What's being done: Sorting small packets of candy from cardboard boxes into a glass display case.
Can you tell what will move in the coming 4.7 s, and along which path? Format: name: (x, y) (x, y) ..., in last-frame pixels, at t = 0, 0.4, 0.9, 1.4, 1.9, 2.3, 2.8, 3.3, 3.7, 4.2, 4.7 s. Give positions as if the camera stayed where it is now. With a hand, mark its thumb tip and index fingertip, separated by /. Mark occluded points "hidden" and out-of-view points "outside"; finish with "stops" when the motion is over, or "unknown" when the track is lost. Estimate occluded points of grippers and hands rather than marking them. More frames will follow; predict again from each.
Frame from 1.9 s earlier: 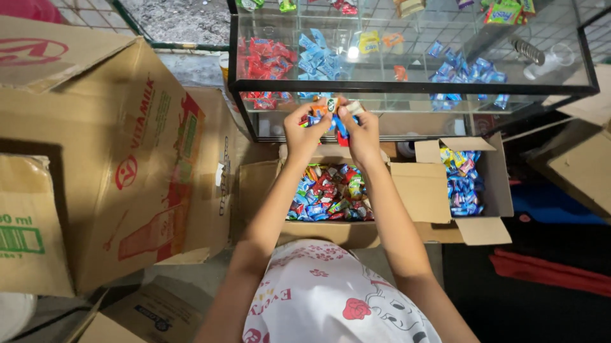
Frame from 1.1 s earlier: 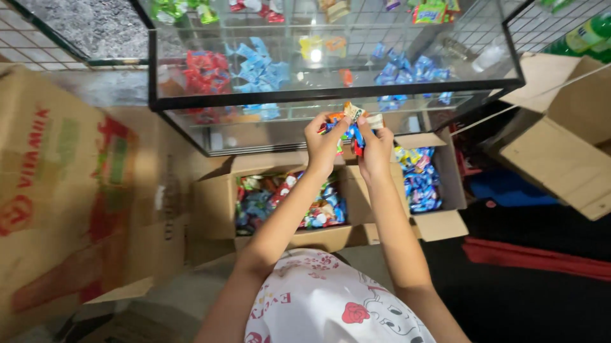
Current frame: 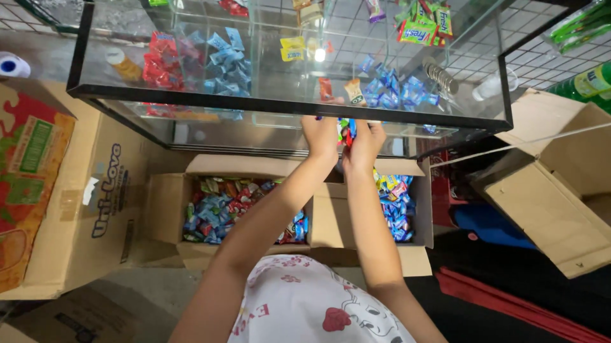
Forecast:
handful of mixed wrapped candies: (346, 130) (347, 138) (330, 171) (267, 45) outside outside outside (328, 168) (348, 164) (422, 138) (381, 155)
beige candy packet: (355, 93) (354, 99) (337, 137) outside outside outside hidden hidden hidden hidden hidden
left hand: (340, 103)/(337, 101) (348, 118)/(345, 113) (334, 156)/(331, 145) (281, 19)/(270, 6) outside outside outside (339, 173)/(334, 164) (362, 162)/(357, 156) (435, 129)/(432, 126) (390, 129)/(390, 137)
right hand: (358, 111)/(357, 110) (360, 119)/(358, 117) (341, 150)/(340, 147) (297, 4)/(305, 6) outside outside outside (339, 152)/(349, 150) (372, 157)/(371, 143) (473, 117)/(457, 114) (430, 148)/(442, 129)

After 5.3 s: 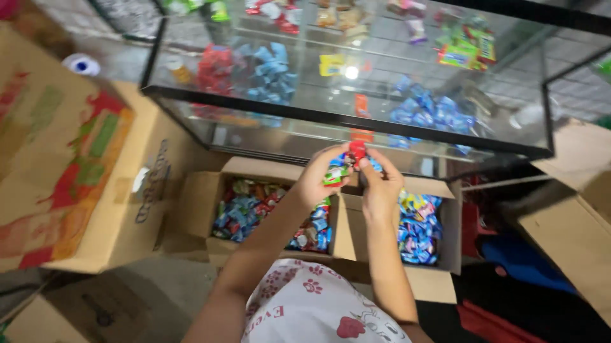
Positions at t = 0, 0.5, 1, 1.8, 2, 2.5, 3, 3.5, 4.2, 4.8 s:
handful of mixed wrapped candies: (337, 171) (223, 169) (234, 169) (274, 170) (297, 168) (340, 167) (343, 163) (320, 165) (300, 163) (308, 170)
blue wrapped candy: hidden hidden hidden (272, 170) (296, 163) (371, 160) hidden hidden hidden hidden
green V-Fresh gum packet: (334, 176) (238, 172) (249, 174) (302, 170) (317, 169) (354, 167) (360, 164) (370, 152) (325, 155) (328, 161)
small green wrapped candy: hidden hidden hidden hidden hidden hidden hidden hidden (338, 169) (350, 176)
left hand: (342, 144)/(350, 149) (215, 149)/(224, 144) (225, 150)/(232, 141) (268, 152)/(283, 146) (290, 154)/(304, 148) (347, 161)/(352, 167) (354, 158)/(356, 165) (318, 156)/(325, 147) (310, 158)/(309, 149) (315, 165)/(318, 157)
right hand: (362, 163)/(367, 151) (222, 134)/(222, 122) (251, 107)/(255, 98) (268, 182)/(265, 167) (300, 168)/(301, 162) (374, 164)/(370, 164) (392, 160)/(383, 153) (371, 162)/(369, 165) (324, 163)/(321, 163) (332, 170)/(330, 166)

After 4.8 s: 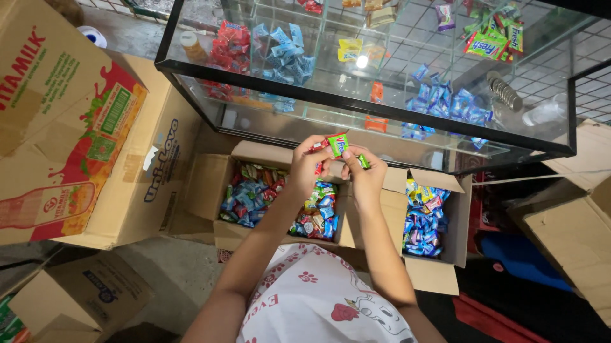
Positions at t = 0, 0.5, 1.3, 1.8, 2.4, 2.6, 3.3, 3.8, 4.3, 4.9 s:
handful of mixed wrapped candies: (320, 152) (337, 142) outside (369, 110) (351, 171) (386, 163) (456, 67) (362, 32) (264, 50) (288, 58)
green V-Fresh gum packet: (339, 145) outside outside (396, 67) (359, 139) (403, 129) (495, 27) stops
small green wrapped candy: (364, 161) outside outside (414, 93) (381, 165) (427, 161) (409, 83) (393, 10) (306, 6) outside
left hand: (328, 148)/(331, 141) (338, 139)/(355, 129) outside (389, 107)/(388, 98) (368, 175)/(364, 170) (403, 166)/(404, 158) (464, 43)/(480, 41) outside (259, 57)/outside (299, 70)/(269, 31)
right hand: (345, 154)/(343, 150) outside outside (411, 76)/(394, 70) (374, 151)/(369, 156) (420, 142)/(417, 147) outside outside outside outside

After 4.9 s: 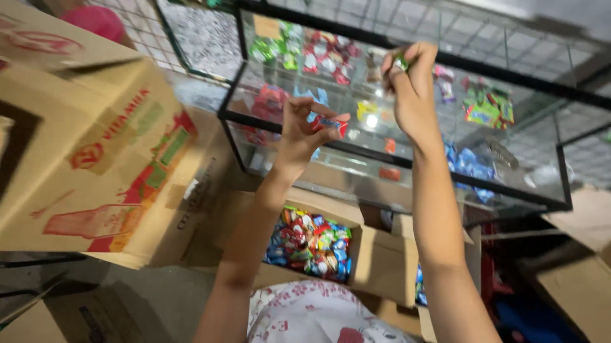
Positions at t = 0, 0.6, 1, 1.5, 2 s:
handful of mixed wrapped candies: (329, 125) (351, 226) (292, 182) hidden hidden
small green wrapped candy: (401, 64) (378, 218) (347, 215) (312, 187) hidden
left hand: (337, 134)/(317, 105) (351, 213)/(351, 205) (299, 188)/(290, 178) (267, 186)/(242, 163) (249, 224)/(232, 204)
right hand: (392, 68)/(406, 67) (384, 222)/(382, 226) (356, 220)/(354, 215) (317, 198)/(318, 192) (330, 81)/(334, 85)

